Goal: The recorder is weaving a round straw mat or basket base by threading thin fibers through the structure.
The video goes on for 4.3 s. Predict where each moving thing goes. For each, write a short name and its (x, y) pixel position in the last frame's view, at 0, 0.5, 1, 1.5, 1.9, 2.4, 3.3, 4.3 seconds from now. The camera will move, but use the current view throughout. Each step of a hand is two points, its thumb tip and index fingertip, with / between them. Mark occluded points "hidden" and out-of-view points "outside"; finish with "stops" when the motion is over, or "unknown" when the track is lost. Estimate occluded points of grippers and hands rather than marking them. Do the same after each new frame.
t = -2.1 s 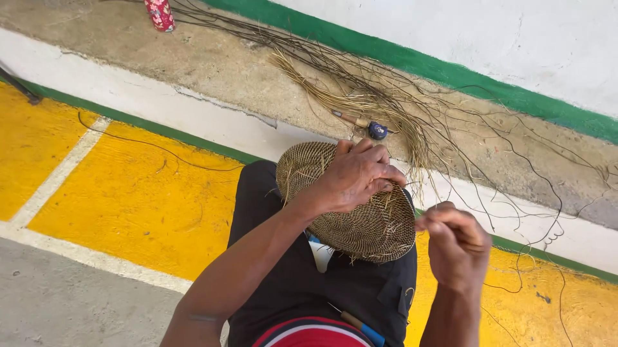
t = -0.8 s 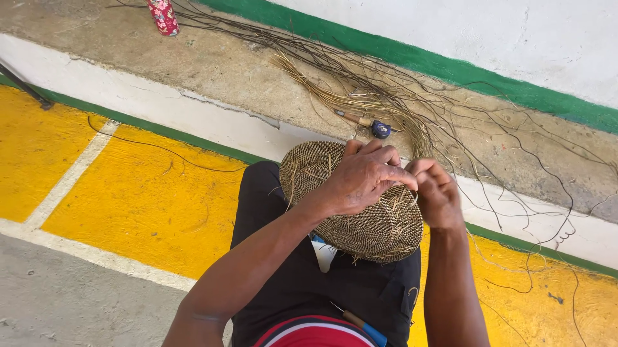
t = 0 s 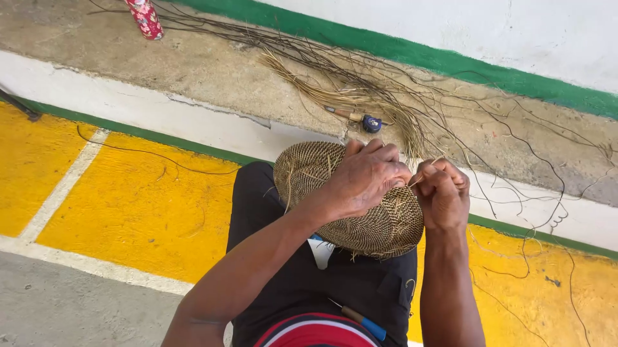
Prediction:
thin straw weaving strand: (417, 180) (411, 194) (423, 180) (414, 188) (409, 193) (403, 177) (416, 191) (411, 175)
left hand: (401, 184)/(404, 187) (392, 179)/(406, 178) (394, 178)/(408, 177) (395, 177)/(409, 181) (391, 181)/(404, 187) (389, 177)/(393, 172) (389, 185)/(401, 176) (388, 190)/(405, 179)
right hand: (428, 169)/(427, 184) (411, 205)/(422, 190) (414, 188)/(426, 185) (410, 177)/(406, 169) (404, 186)/(399, 174) (412, 173)/(404, 166) (413, 205)/(419, 192) (414, 182)/(411, 174)

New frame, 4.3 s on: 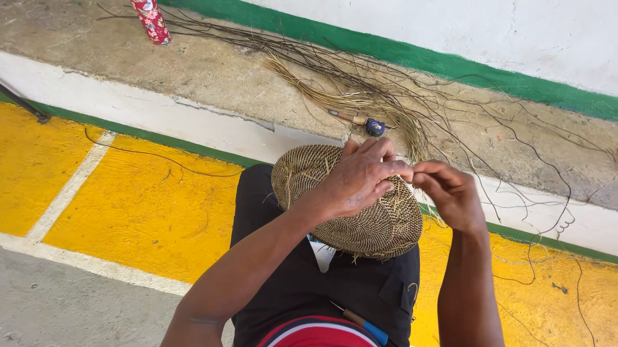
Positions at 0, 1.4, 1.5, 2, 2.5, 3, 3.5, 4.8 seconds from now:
thin straw weaving strand: (413, 175) (416, 191) (416, 188) (416, 180) (415, 176) (415, 168) (407, 179) (410, 191)
left hand: (390, 191)/(407, 179) (393, 188)/(406, 177) (392, 190)/(406, 178) (395, 189)/(408, 174) (398, 192)/(413, 179) (395, 181)/(415, 159) (402, 180)/(392, 185) (397, 187)/(411, 188)
right hand: (416, 183)/(413, 175) (420, 200)/(420, 189) (415, 200)/(418, 190) (408, 188)/(414, 182) (410, 178)/(404, 170) (404, 197)/(398, 185) (417, 189)/(401, 184) (411, 198)/(419, 196)

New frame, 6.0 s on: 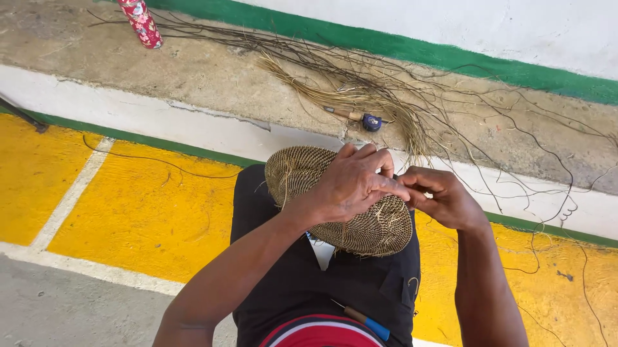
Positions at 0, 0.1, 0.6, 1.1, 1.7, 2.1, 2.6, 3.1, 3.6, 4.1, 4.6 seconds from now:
thin straw weaving strand: (402, 183) (399, 179) (408, 177) (409, 204) (403, 195) (403, 196) (406, 197) (399, 203) (400, 206) (406, 190) (409, 201)
left hand: (391, 199)/(406, 200) (389, 197)/(402, 198) (397, 195)/(388, 193) (389, 190)/(397, 195) (396, 191)/(405, 191) (397, 197)/(410, 193) (399, 198)/(412, 193) (394, 209)/(389, 198) (391, 213)/(387, 204) (393, 209)/(389, 199) (398, 206)/(398, 196)
right hand: (402, 194)/(397, 188) (404, 186)/(401, 183) (411, 179)/(406, 190) (422, 204)/(413, 197) (402, 203)/(410, 200) (402, 203)/(411, 199) (405, 206)/(410, 202) (404, 204)/(397, 193) (419, 196)/(412, 195) (417, 181)/(411, 180) (426, 187)/(421, 197)

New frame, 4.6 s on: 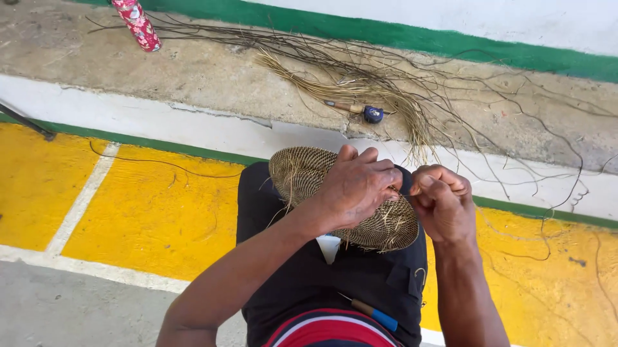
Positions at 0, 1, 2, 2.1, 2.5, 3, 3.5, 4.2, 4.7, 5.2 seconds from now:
thin straw weaving strand: (408, 195) (396, 191) (406, 165) (412, 172) (395, 195) (394, 203) (401, 198) (403, 199) (399, 198) (397, 200)
left hand: (396, 199)/(396, 189) (388, 199)/(401, 189) (389, 205)/(388, 193) (389, 207)/(388, 191) (390, 210)/(383, 194) (390, 207)/(394, 196) (395, 208)/(402, 193) (397, 211)/(404, 196) (397, 209)/(408, 185) (392, 211)/(405, 178)
right hand: (424, 180)/(420, 190) (399, 201)/(407, 197) (413, 173)/(410, 171) (421, 170)/(412, 169) (398, 194)/(394, 196) (410, 204)/(401, 202) (403, 209)/(411, 201) (406, 209)/(412, 205) (404, 204)/(413, 198) (400, 209)/(410, 201)

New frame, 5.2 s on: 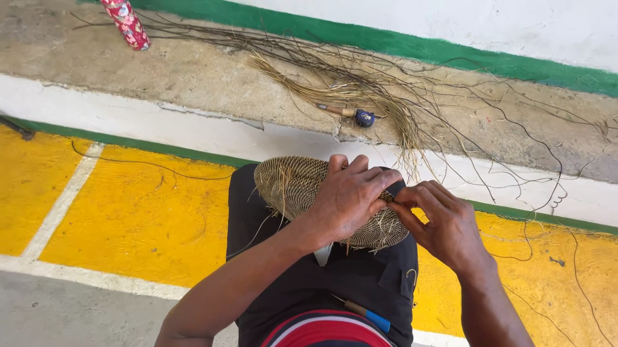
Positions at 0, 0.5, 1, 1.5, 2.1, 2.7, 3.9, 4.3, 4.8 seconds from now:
thin straw weaving strand: (390, 198) (394, 198) (393, 199) (384, 199) (381, 206) (384, 211) (385, 207) (388, 202) (378, 182)
left hand: (385, 209)/(398, 176) (389, 209)/(391, 187) (378, 219)/(373, 196) (376, 219)/(373, 196) (376, 221)/(377, 195) (379, 213)/(387, 195) (382, 213)/(394, 198) (374, 215)/(387, 201) (373, 208)/(380, 197)
right hand: (394, 207)/(404, 199) (398, 208)/(402, 202) (395, 212)/(393, 198) (389, 202)/(387, 195) (391, 200)/(385, 197) (391, 218)/(388, 207) (387, 209)/(400, 201) (395, 207)/(384, 195) (378, 188)/(375, 185)

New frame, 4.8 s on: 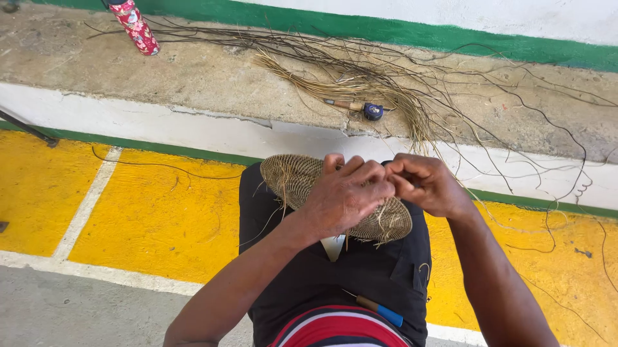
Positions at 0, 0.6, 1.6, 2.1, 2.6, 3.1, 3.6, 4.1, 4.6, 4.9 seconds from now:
round woven straw mat: (336, 198) (339, 195) (353, 183) (334, 176) (335, 190) (333, 191) (334, 191) (337, 192) (347, 199) (351, 207)
blue-handled awl: (378, 308) (378, 308) (364, 311) (374, 243) (390, 222) (399, 218) (400, 219) (392, 232) (372, 303) (372, 303)
thin straw weaving strand: (388, 178) (382, 192) (426, 168) (381, 153) (385, 185) (387, 190) (389, 192) (399, 195) (408, 198) (414, 200)
left hand: (382, 205)/(389, 193) (376, 200)/(373, 191) (403, 160)/(420, 157) (365, 155)/(380, 150) (370, 176)/(385, 167) (369, 186)/(386, 173) (371, 189)/(390, 176) (366, 187)/(383, 176) (381, 175)/(396, 171) (393, 208)/(413, 191)
right hand: (388, 184)/(385, 182) (387, 195)/(388, 194) (364, 312)/(360, 302) (370, 251)/(366, 231) (386, 208)/(388, 187) (384, 217)/(389, 192) (387, 213)/(393, 191) (382, 229)/(386, 200) (391, 298)/(386, 285) (409, 219)/(421, 194)

